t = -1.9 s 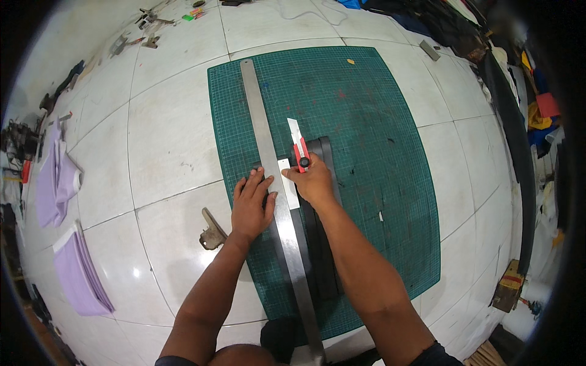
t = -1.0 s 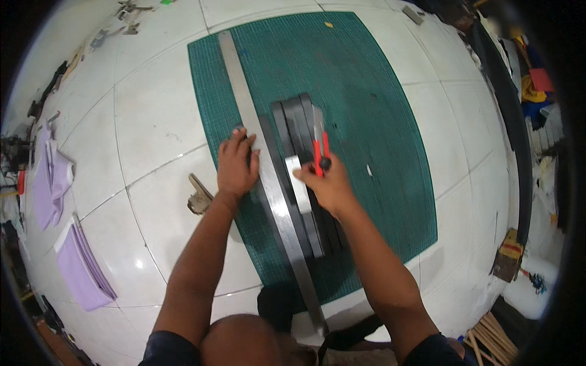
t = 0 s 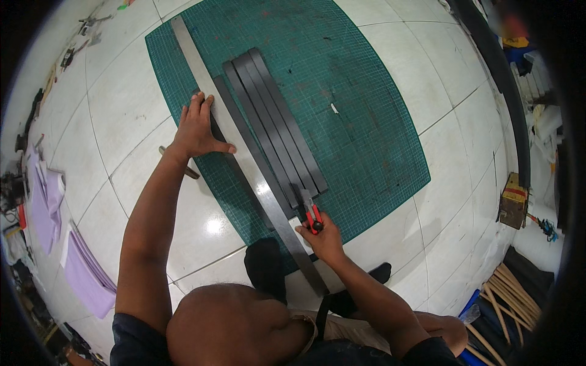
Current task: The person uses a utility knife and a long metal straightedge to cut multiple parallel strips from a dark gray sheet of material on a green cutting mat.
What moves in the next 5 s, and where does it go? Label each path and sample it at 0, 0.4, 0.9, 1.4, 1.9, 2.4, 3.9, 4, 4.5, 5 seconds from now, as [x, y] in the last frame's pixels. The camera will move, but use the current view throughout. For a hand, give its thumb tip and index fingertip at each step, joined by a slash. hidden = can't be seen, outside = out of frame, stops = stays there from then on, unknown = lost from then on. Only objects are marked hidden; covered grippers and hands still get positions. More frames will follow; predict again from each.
red utility knife: [312, 215] [311, 212] [359, 182] [246, 112] [222, 88] [273, 185] [234, 105] [250, 140] [314, 249] [231, 92]
white rectangular spacer: [300, 235] [301, 234] [329, 211] stops
left hand: [230, 153]/[208, 95] [231, 153]/[206, 96] [235, 155]/[214, 103] [242, 166]/[218, 105] [242, 168]/[222, 108] [241, 169]/[217, 107] [242, 167]/[221, 106] [242, 168]/[219, 106] [242, 169]/[217, 105] [242, 169]/[222, 108]
right hand: [298, 228]/[309, 222] [298, 229]/[310, 222] [342, 191]/[354, 191] [251, 135]/[259, 122] [219, 105]/[232, 98] [280, 207]/[286, 196] [238, 124]/[247, 118] [260, 159]/[266, 153] [326, 265]/[330, 258] [235, 114]/[246, 107]

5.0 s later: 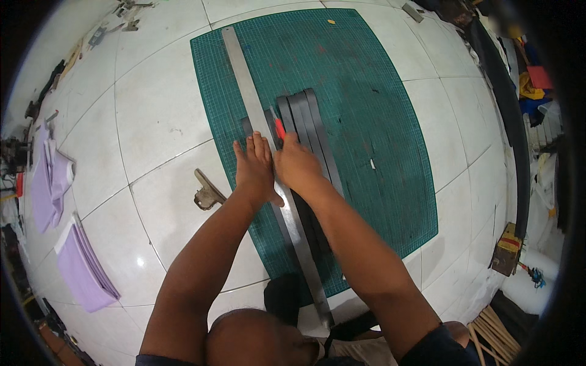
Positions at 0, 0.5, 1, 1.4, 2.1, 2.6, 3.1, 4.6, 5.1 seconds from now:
red utility knife: [280, 129] [268, 118] [307, 226] [335, 286] [351, 275] [323, 248] [301, 223] [326, 238] [310, 271]
left hand: [276, 206]/[265, 140] [276, 208]/[270, 143] [276, 205]/[260, 138] [275, 205]/[259, 137] [271, 119]/[265, 111] [273, 120]/[265, 111] [274, 119]/[267, 110] [248, 161]/[241, 148] [276, 151]/[252, 139]
right hand: [281, 153]/[292, 146] [264, 135]/[278, 132] [313, 246]/[316, 239] [336, 306]/[343, 299] [346, 293]/[355, 286] [322, 267]/[330, 258] [304, 246]/[312, 235] [316, 259]/[329, 247] [304, 286]/[317, 274]

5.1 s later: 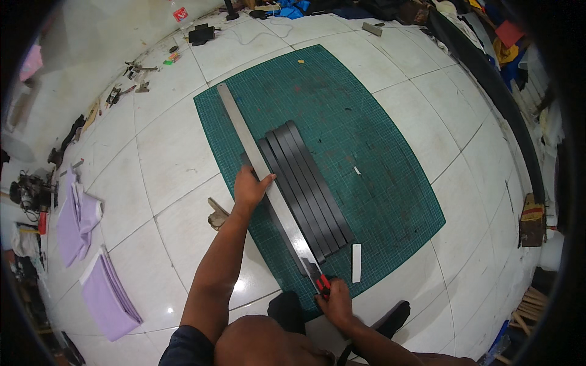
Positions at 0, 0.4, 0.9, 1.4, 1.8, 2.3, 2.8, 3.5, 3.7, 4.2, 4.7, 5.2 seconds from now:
long metal straightedge: [285, 216] [278, 217] [277, 217] [276, 223] [278, 223] [279, 220] [279, 208] stops
red utility knife: [321, 283] [316, 291] [317, 292] [315, 293] [317, 294] [366, 247] [310, 155] [273, 141] [273, 142] [270, 143] [276, 142] [319, 185]
white rectangular spacer: [356, 264] [356, 264] [356, 264] [356, 264] [356, 264] [358, 256] [291, 184] [264, 168] [263, 168] [263, 167] [266, 167] [293, 207]
left hand: [272, 178]/[252, 172] [269, 181]/[247, 171] [265, 182]/[243, 169] [264, 181]/[243, 169] [265, 180]/[243, 168] [258, 172]/[242, 162] [258, 175]/[250, 164] stops
right hand: [317, 299]/[328, 284] [314, 302]/[323, 287] [313, 302]/[323, 288] [313, 303]/[322, 289] [313, 303]/[323, 290] [354, 259]/[368, 253] [288, 177]/[305, 162] [262, 161]/[273, 152] [261, 161]/[274, 153] [260, 161]/[273, 154] [263, 159]/[276, 154] [295, 200]/[307, 194]

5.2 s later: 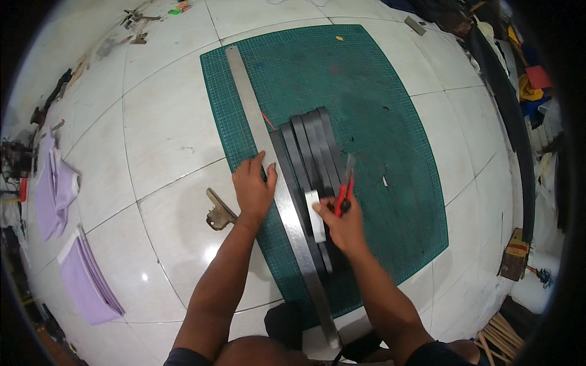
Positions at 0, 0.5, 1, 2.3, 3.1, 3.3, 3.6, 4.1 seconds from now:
long metal straightedge: [283, 201] [288, 215] [285, 222] [287, 213] stops
red utility knife: [345, 192] [352, 280] [340, 281] [395, 250] [277, 148] [274, 146] [280, 160] [321, 280]
white rectangular spacer: [315, 217] [333, 293] [327, 295] [377, 272] hidden hidden hidden [377, 274]
left hand: [272, 167]/[263, 153] [270, 162]/[262, 149] [267, 160]/[259, 149] [280, 227]/[265, 165] [283, 230]/[272, 164] unknown
right hand: [316, 206]/[328, 198] [332, 288]/[341, 283] [325, 289]/[335, 285] [379, 257]/[388, 250] [275, 168]/[286, 159] [270, 165]/[282, 157] [281, 180]/[289, 171] [326, 300]/[330, 291]

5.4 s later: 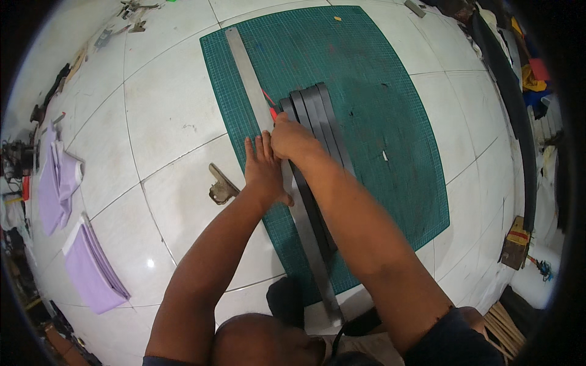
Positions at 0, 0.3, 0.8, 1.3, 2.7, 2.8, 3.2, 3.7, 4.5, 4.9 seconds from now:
red utility knife: [274, 114] [312, 206] [343, 280] [280, 119] [334, 216] [320, 173] [276, 120] [281, 126] [353, 272] [349, 276]
right hand: [275, 136]/[285, 128] [315, 228]/[320, 217] [346, 299]/[353, 288] [279, 141]/[292, 135] [334, 240]/[343, 230] [319, 195]/[327, 187] [272, 138]/[285, 134] [280, 150]/[288, 140] [352, 292]/[359, 283] [347, 293]/[354, 286]

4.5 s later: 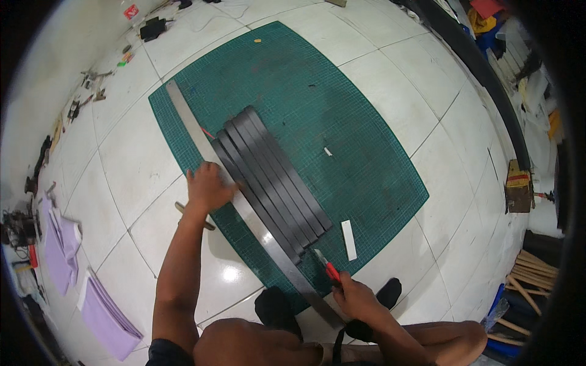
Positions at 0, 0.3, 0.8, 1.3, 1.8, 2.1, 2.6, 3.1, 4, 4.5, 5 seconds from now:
long metal straightedge: [248, 215] [248, 215] [240, 206] [241, 207] [219, 213] [228, 213] [233, 209] [236, 208] stops
red utility knife: [331, 271] [333, 276] [315, 276] [298, 281] [295, 299] [298, 298] [302, 290] [303, 290] [304, 292] [305, 291] [311, 278]
left hand: [239, 192]/[214, 166] [217, 149]/[211, 140] [206, 143]/[195, 136] [204, 139]/[190, 137] [186, 155]/[180, 159] [191, 153]/[184, 155] [199, 150]/[193, 149] [202, 150]/[196, 150] [201, 149]/[198, 155] [202, 149]/[195, 151] [205, 151]/[190, 145]
right hand: [335, 291]/[342, 281] [335, 293]/[342, 285] [307, 293]/[321, 285] [298, 296]/[308, 284] [295, 310]/[305, 297] [297, 308]/[307, 297] [299, 302]/[310, 292] [301, 302]/[311, 291] [300, 303]/[310, 292] [300, 300]/[310, 291] [302, 290]/[317, 282]

